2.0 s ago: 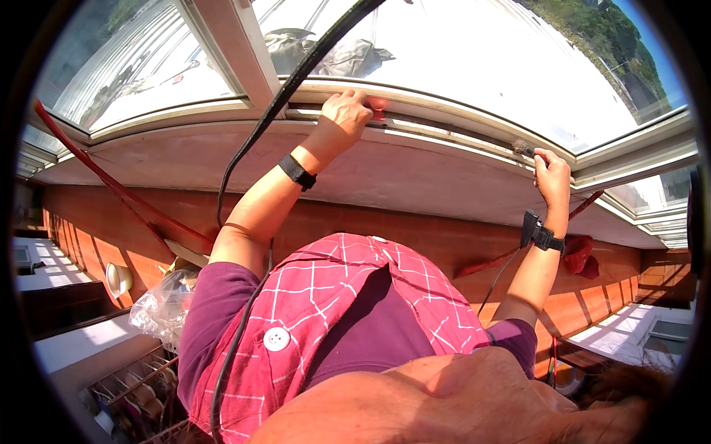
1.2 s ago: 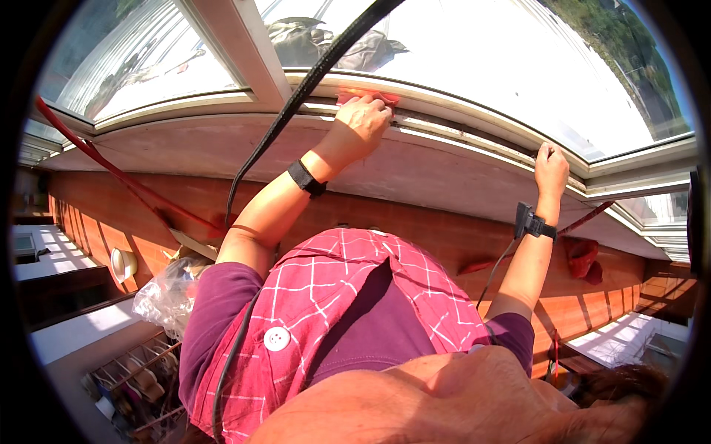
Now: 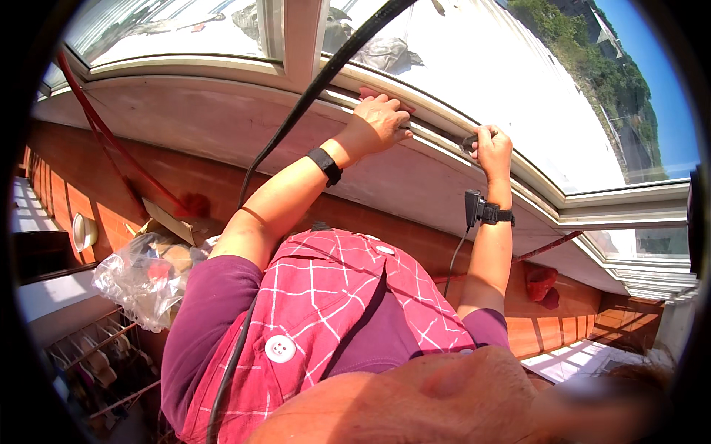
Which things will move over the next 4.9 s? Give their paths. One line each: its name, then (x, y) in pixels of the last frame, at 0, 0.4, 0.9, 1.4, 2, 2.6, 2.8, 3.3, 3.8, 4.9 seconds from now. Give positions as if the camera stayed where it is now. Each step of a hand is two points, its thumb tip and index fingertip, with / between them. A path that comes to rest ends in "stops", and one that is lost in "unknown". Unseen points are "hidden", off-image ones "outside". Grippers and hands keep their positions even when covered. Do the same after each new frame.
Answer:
small red dustpan: (389, 100) (394, 106) (397, 107) (396, 108) (397, 112) (408, 99) (409, 107) (406, 95) (418, 105) (418, 102)
small black-handled brush: (474, 139) (468, 126) (429, 112) (426, 112) (419, 109) (432, 125) (448, 151) (449, 195) (394, 263) (375, 273)
left hand: (407, 135)/(403, 119) (392, 134)/(392, 117) (388, 133)/(394, 116) (385, 132)/(393, 113) (386, 134)/(391, 117) (390, 115)/(398, 102) (396, 123)/(404, 109) (399, 120)/(408, 105) stops
right hand: (482, 127)/(475, 132) (464, 121)/(465, 128) (433, 98)/(429, 107) (436, 99)/(435, 108) (421, 95)/(425, 105) (422, 124)/(426, 127) (441, 152)/(442, 152) (451, 209)/(454, 206) (401, 247)/(405, 245) (375, 274)/(377, 270)

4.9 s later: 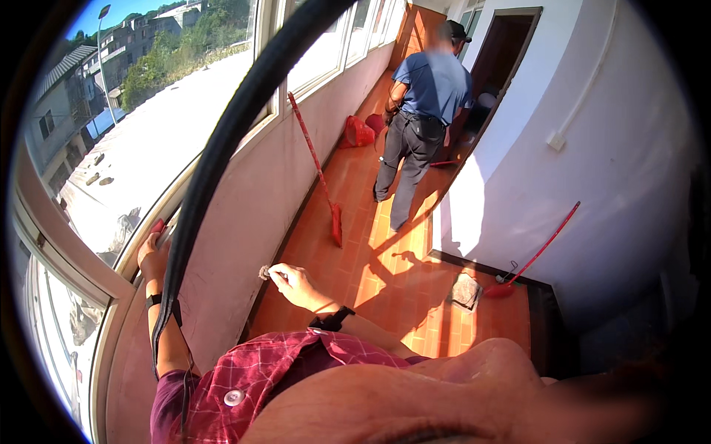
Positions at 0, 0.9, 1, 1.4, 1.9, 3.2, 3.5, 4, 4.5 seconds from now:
small red dustpan: (158, 228) (157, 231) (157, 232) (167, 235) (160, 238) hidden (148, 265) outside outside
small black-handled brush: (273, 274) (291, 287) (290, 289) (272, 275) (238, 244) (256, 252) (250, 260) (235, 309) (246, 402)
left hand: (167, 243)/(158, 234) (157, 244)/(154, 236) (153, 246)/(150, 235) (160, 250)/(159, 249) (158, 256)/(158, 253) (148, 263)/(148, 261) (143, 288)/(142, 284) outside outside
right hand: (273, 274)/(272, 273) (289, 285)/(288, 282) (289, 286)/(287, 285) (270, 273)/(269, 272) (240, 242)/(238, 242) (256, 251)/(255, 249) (251, 259)/(249, 258) (235, 306)/(232, 308) (246, 397)/(243, 399)

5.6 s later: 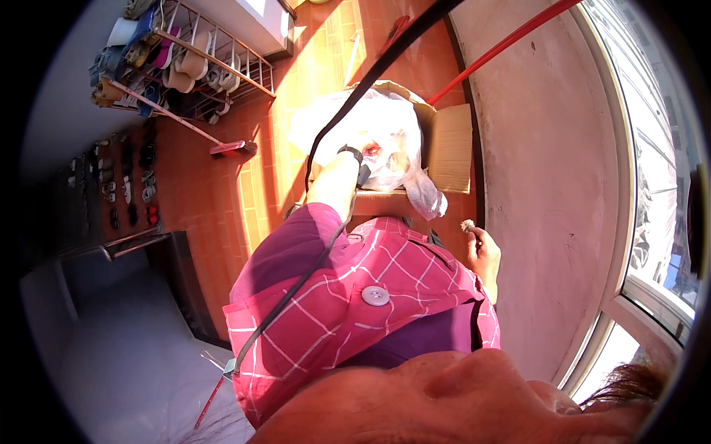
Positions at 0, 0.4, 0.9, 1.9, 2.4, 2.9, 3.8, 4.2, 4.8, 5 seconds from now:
small red dustpan: (370, 150) (378, 125) (394, 81) (587, 285) (587, 344) (584, 333) (583, 332) (580, 342) stops
small black-handled brush: (473, 232) (473, 218) (525, 272) (574, 367) (568, 385) (561, 390) (576, 370) (578, 360) (582, 355) (576, 370)
left hand: (380, 143)/(379, 146) (352, 131)/(347, 135) (394, 86)/(384, 82) (579, 286)/(582, 283) (586, 335)/(584, 337) (580, 326)/(578, 322) (572, 340)/(577, 337) stops
right hand: (472, 236)/(474, 230) (472, 224)/(473, 219) (525, 276)/(526, 273) (582, 368)/(575, 366) (572, 397)/(568, 391) (563, 389)/(559, 393) (582, 367)/(577, 367) (585, 368)/(581, 361) (590, 357)/(583, 357) (587, 369)/(580, 369)

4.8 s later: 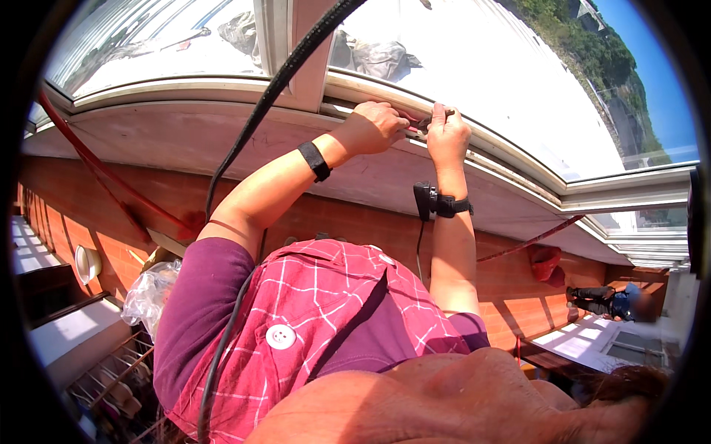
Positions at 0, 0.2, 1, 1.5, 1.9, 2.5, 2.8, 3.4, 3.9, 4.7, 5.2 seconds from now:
small red dustpan: (410, 122) (407, 122) (406, 119) (407, 120) (403, 116) (401, 120) (404, 122) (403, 121) (407, 123) (396, 123) (394, 122)
small black-handled brush: (431, 120) (454, 129) (441, 126) (437, 124) (510, 159) (512, 164) (505, 156) (493, 150) (497, 152) (462, 136) (567, 214)
left hand: (400, 137)/(403, 126) (397, 138)/(400, 126) (388, 122)/(392, 123) (387, 123)/(395, 120) (388, 118)/(393, 115) (386, 120)/(392, 118) (389, 119)/(394, 118) (387, 120)/(393, 120) (391, 121)/(397, 120) (377, 117)/(382, 113) (372, 119)/(380, 116)
right hand: (438, 107)/(438, 117) (457, 112)/(457, 121) (447, 111)/(447, 121) (439, 111)/(441, 121) (523, 154)/(515, 156) (526, 155)/(521, 162) (506, 146)/(506, 153) (506, 142)/(500, 148) (501, 140)/(499, 147) (479, 132)/(473, 135) (572, 209)/(570, 211)

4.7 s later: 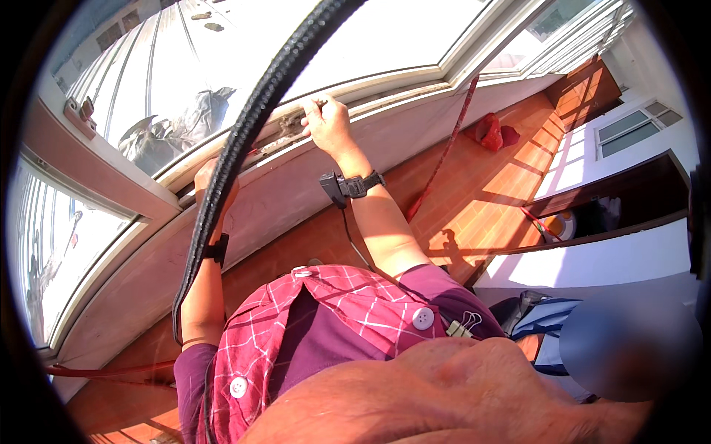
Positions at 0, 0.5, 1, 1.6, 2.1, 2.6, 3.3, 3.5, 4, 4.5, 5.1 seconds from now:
small black-handled brush: (302, 117) (465, 87) (445, 86) (390, 94) (337, 115) (372, 100) (339, 109) (341, 109) (304, 113) (263, 143) (242, 146)
left hand: (231, 163)/(233, 156) (226, 171)/(229, 163) (225, 173)/(229, 164) (234, 165)/(236, 156) (244, 158)/(247, 151) (237, 163)/(242, 153) (232, 179)/(238, 173) (228, 177)/(234, 175) (233, 175)/(237, 170) stops
right hand: (311, 101)/(310, 106) (465, 80)/(466, 82) (440, 82)/(445, 86) (386, 91)/(391, 99) (335, 101)/(339, 112) (364, 86)/(371, 96) (336, 110)/(347, 109) (337, 107)/(347, 109) (300, 110)/(307, 118) (253, 125)/(261, 133) (232, 132)/(246, 138)

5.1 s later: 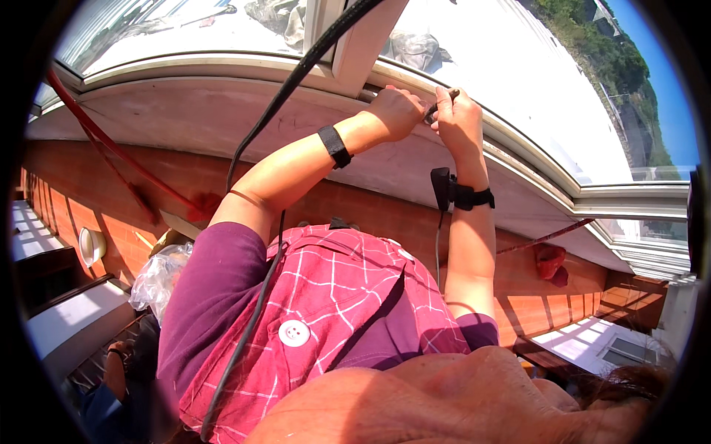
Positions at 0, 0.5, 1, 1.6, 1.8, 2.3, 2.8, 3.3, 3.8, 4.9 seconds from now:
small red dustpan: (427, 109) (426, 116) (428, 115) (428, 116) (426, 116) (420, 113) (415, 113) (371, 120) (185, 271) (199, 283)
small black-handled brush: (438, 107) (478, 127) (465, 124) (447, 116) (464, 127) (445, 114) (438, 110) (406, 110) (186, 261) (180, 281)
left hand: (406, 117)/(411, 117) (398, 119)/(403, 119) (405, 118)/(405, 118) (401, 118)/(405, 118) (399, 117)/(406, 117) (402, 114)/(406, 112) (392, 112)/(400, 110) (350, 136)/(356, 133) (188, 285)/(185, 282) (204, 291)/(203, 289)
right hand: (444, 90)/(445, 104) (477, 123)/(483, 131) (468, 105)/(470, 116) (448, 100)/(450, 111) (468, 107)/(466, 118) (449, 99)/(449, 109) (444, 93)/(442, 106) (419, 88)/(413, 99) (173, 251)/(181, 248) (178, 284)/(183, 282)

